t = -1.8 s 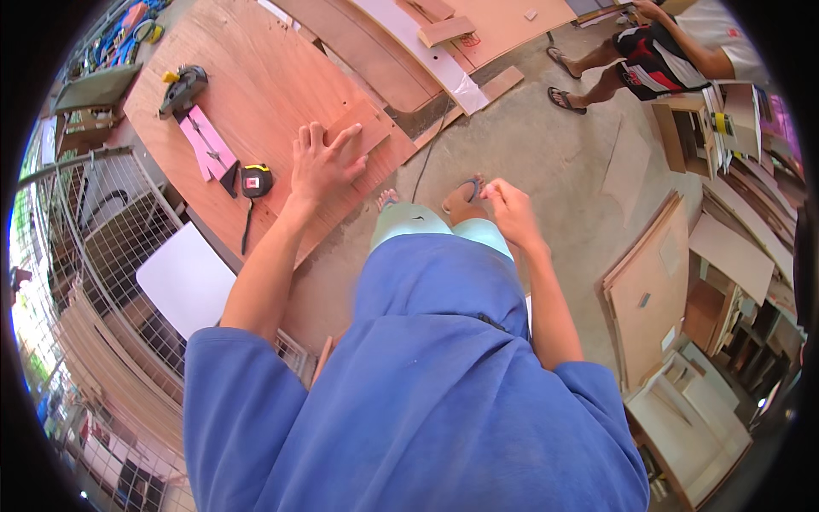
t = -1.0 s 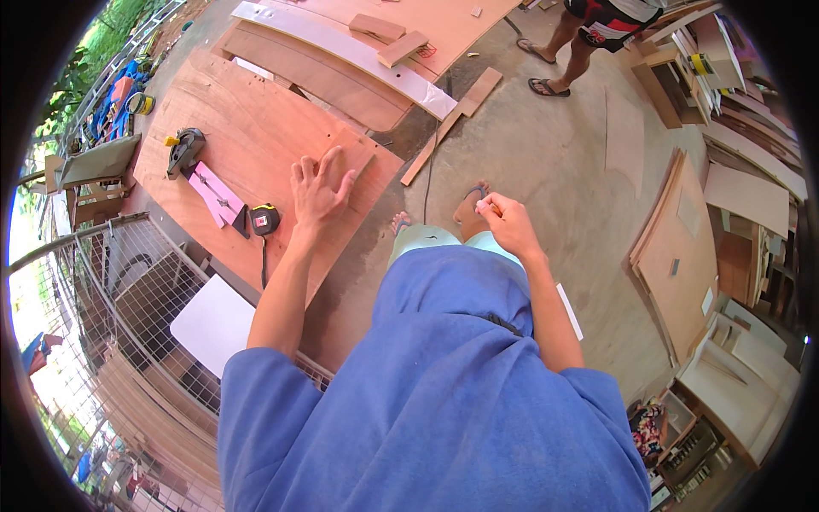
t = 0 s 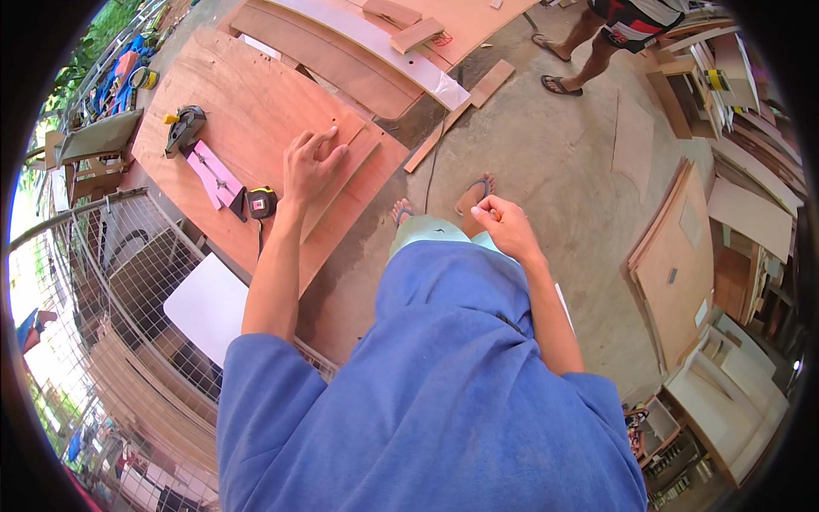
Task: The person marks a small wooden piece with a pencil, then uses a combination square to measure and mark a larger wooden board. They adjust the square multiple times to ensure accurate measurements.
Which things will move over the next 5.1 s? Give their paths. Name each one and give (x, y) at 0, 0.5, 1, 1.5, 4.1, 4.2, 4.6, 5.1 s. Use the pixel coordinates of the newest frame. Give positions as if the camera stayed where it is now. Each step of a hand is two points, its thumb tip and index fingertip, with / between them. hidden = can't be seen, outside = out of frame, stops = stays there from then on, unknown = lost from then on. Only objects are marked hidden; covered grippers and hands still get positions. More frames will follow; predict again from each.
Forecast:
yellow pencil: hidden (478, 208) (415, 125) (369, 94) (360, 95) stops
left hand: (342, 147)/(333, 128) (329, 129)/(328, 129) (338, 131)/(327, 133) (338, 147)/(329, 130) stops
right hand: (475, 209)/(482, 216) (477, 175)/(472, 203) (404, 130)/(408, 132) (362, 98)/(363, 96) (354, 105)/(355, 99) stops

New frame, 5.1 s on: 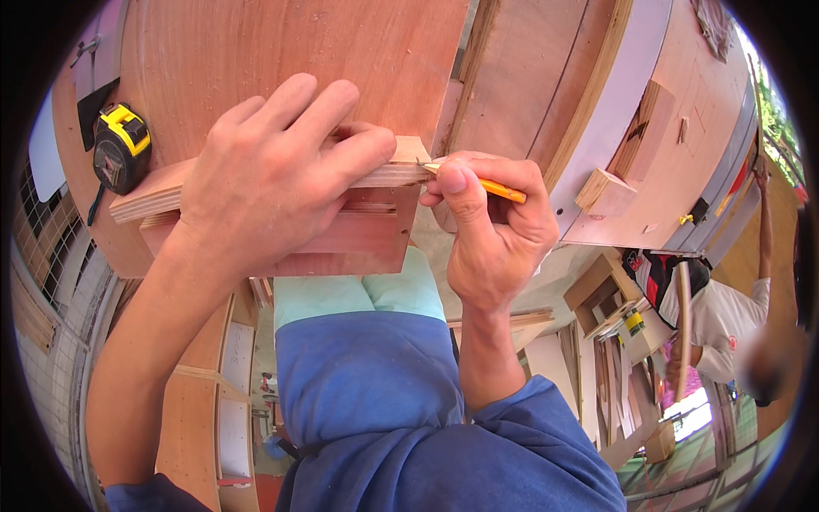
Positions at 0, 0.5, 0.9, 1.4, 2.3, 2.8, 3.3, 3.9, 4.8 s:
small plywood strip: (274, 177) (273, 177) (275, 177) (272, 173) (274, 175) (276, 174) (269, 168) (281, 162) (252, 90)
yellow pencil: (476, 182) (475, 188) (465, 205) (479, 174) (477, 178) (476, 180) (498, 215) (408, 253) hidden
left hand: (324, 171)/(346, 148) (323, 172)/(348, 146) (323, 171)/(346, 148) (322, 173)/(346, 146) (324, 171)/(348, 145) (322, 169)/(350, 141) (326, 165)/(358, 133) (351, 131)/(338, 103) (355, 74)/(341, 28)
right hand: (451, 172)/(461, 169) (443, 180)/(457, 174) (445, 198)/(458, 195) (447, 166)/(458, 161) (446, 170)/(459, 164) (445, 168)/(454, 165) (484, 206)/(474, 207) (377, 284)/(379, 273) unknown

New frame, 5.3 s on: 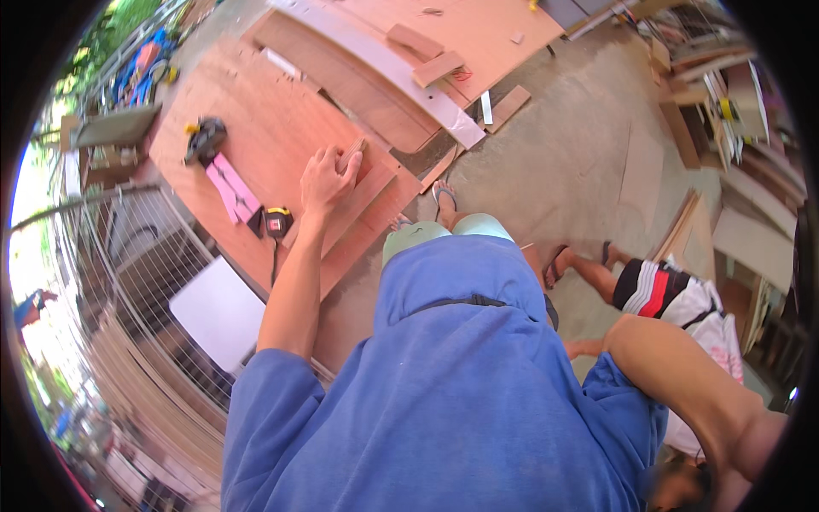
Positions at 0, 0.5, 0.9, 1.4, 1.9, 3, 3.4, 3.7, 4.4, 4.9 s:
small plywood strip: (328, 187) (329, 194) (329, 195) (327, 190) (334, 195) (344, 203) stops
left hand: (356, 155)/(340, 155) (358, 161)/(343, 159) (359, 163)/(345, 161) (351, 153)/(344, 152) (355, 151)/(350, 149) (397, 195)/(360, 170) stops
right hand: (725, 459)/(737, 455) (724, 298)/(737, 266) (737, 230)/(751, 183) (738, 268)/(769, 224) (732, 322)/(787, 290) (397, 136)/(385, 131) (396, 138)/(386, 136) (390, 131)/(382, 127) outside (377, 137)/(375, 138)

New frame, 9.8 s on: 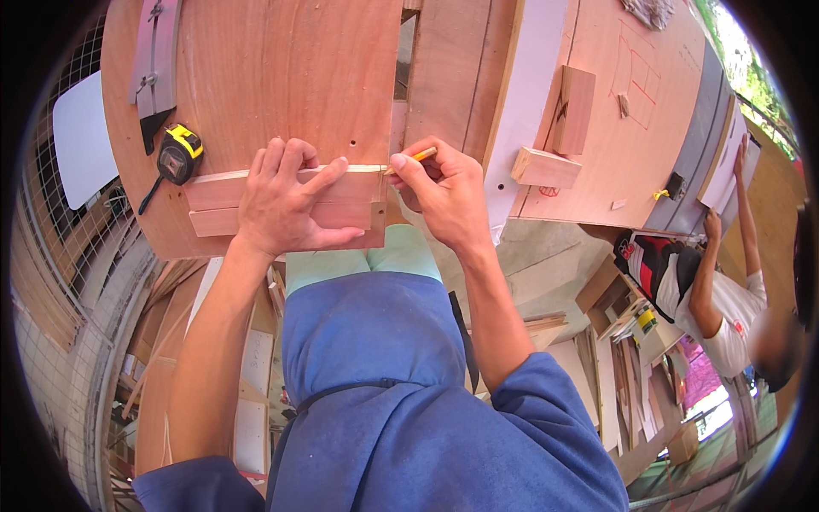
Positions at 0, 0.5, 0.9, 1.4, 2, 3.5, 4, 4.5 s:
yellow pencil: (413, 159) (426, 217) (410, 246) (417, 261) (423, 276) hidden hidden hidden
aluminum fence with black ends: (156, 59) (156, 59) (156, 59) (156, 59) (156, 59) (156, 59) (156, 59) (192, 9)
left hand: (351, 224)/(344, 163) (348, 219)/(340, 161) (349, 202)/(340, 150) (350, 200)/(337, 140) (313, 178)/(308, 151) (312, 135)/(303, 116) (291, 145)/(273, 113) (212, 29)/(170, 15)
right hand: (398, 155)/(399, 166) (418, 209)/(415, 225) (395, 248)/(401, 247) (404, 265)/(403, 263) (423, 285)/(419, 282) unknown

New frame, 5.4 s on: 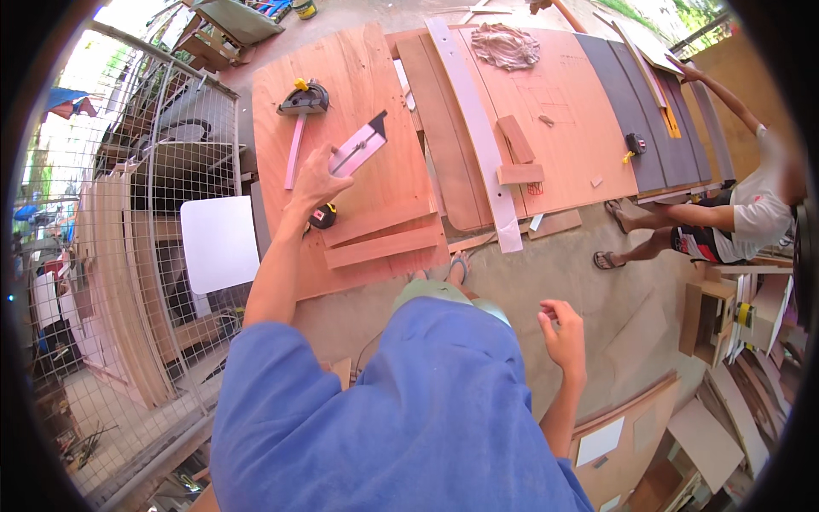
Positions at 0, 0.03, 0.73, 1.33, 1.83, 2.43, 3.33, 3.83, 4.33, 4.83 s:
aluminum fence with black ends: (354, 150) (359, 149) (425, 197) (478, 219) (458, 217) (398, 236) (364, 185) (311, 194) (313, 172) (316, 151)
black miter gauge with yellow knob: (303, 102) (303, 102) (303, 102) (303, 102) (303, 102) (317, 100) (338, 141) stops
left hand: (345, 176)/(335, 153) (351, 176)/(341, 154) (403, 204)/(433, 189) (460, 216)/(446, 182) (456, 187)/(449, 178) (317, 119)/(303, 94) (333, 150)/(325, 136) (308, 169)/(323, 164) (298, 140)/(318, 146) (307, 124)/(320, 133)
right hand: (541, 315)/(542, 304) (539, 312)/(541, 302) (477, 208)/(475, 188) (486, 212)/(472, 202) (469, 212)/(457, 206) (427, 242)/(423, 227) (382, 191)/(379, 175) (344, 182)/(337, 179) (334, 174)/(339, 174) (337, 155)/(343, 151)

